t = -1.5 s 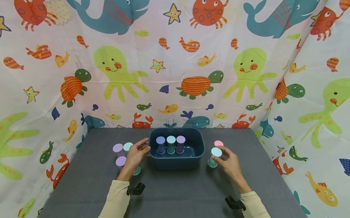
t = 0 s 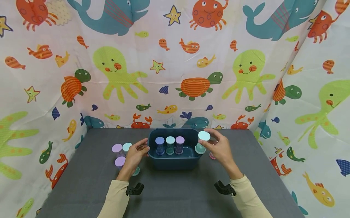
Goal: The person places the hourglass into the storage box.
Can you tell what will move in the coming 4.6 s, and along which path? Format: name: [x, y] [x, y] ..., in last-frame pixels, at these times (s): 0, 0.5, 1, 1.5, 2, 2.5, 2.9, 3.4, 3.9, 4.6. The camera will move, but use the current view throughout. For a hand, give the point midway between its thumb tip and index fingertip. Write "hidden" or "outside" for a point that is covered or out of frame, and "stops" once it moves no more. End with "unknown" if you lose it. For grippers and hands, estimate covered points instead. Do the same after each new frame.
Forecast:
teal hourglass: [202, 142] [188, 142] [175, 144] [167, 146] [161, 148] [159, 152] [158, 153] stops
right hand: [203, 135] [189, 136] [175, 138] [167, 141] [161, 144] [159, 148] [158, 151] [159, 152] [160, 147] [168, 144]

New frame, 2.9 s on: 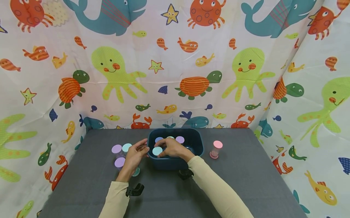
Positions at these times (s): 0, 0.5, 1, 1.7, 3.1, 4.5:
right hand: [158, 151] [159, 152] [160, 147] [167, 144] [206, 136] [219, 142]

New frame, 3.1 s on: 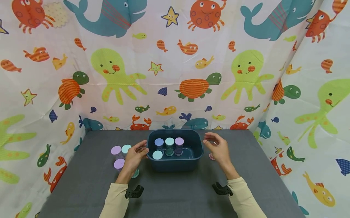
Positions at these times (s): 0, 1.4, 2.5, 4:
pink hourglass: [214, 153] [214, 153] [216, 148] [209, 136]
right hand: [205, 137] [218, 144] [218, 142] [212, 130]

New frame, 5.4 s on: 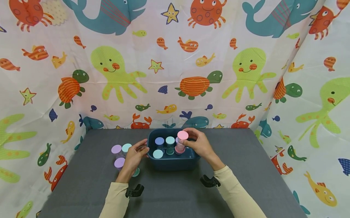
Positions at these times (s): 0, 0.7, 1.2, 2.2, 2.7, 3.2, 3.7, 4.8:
pink hourglass: [182, 142] [173, 147] [170, 150] [169, 155] stops
right hand: [183, 136] [174, 143] [170, 148] [170, 153] [170, 152] [174, 146] [184, 141] [206, 138]

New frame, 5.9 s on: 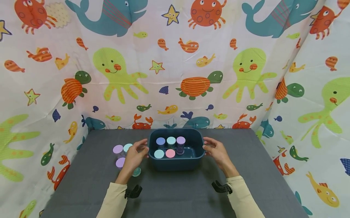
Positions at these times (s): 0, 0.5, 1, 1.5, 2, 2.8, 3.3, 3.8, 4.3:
purple hourglass: [122, 165] [122, 165] [122, 165] [122, 165] [123, 167] [119, 168] [117, 166] [122, 155] [140, 148]
left hand: [150, 143] [138, 148] [125, 158] [123, 159] [125, 161] [119, 163] [117, 159] [122, 149] [141, 141]

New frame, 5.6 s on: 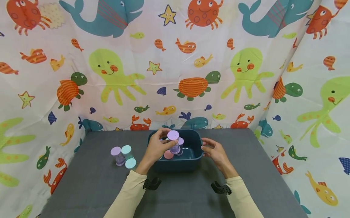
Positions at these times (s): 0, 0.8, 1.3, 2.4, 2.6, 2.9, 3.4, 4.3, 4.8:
purple hourglass: [174, 142] [179, 148] [181, 150] [179, 154] stops
left hand: [176, 136] [182, 143] [184, 146] [181, 153] [181, 154] [181, 154] [181, 148] [163, 146] [147, 150]

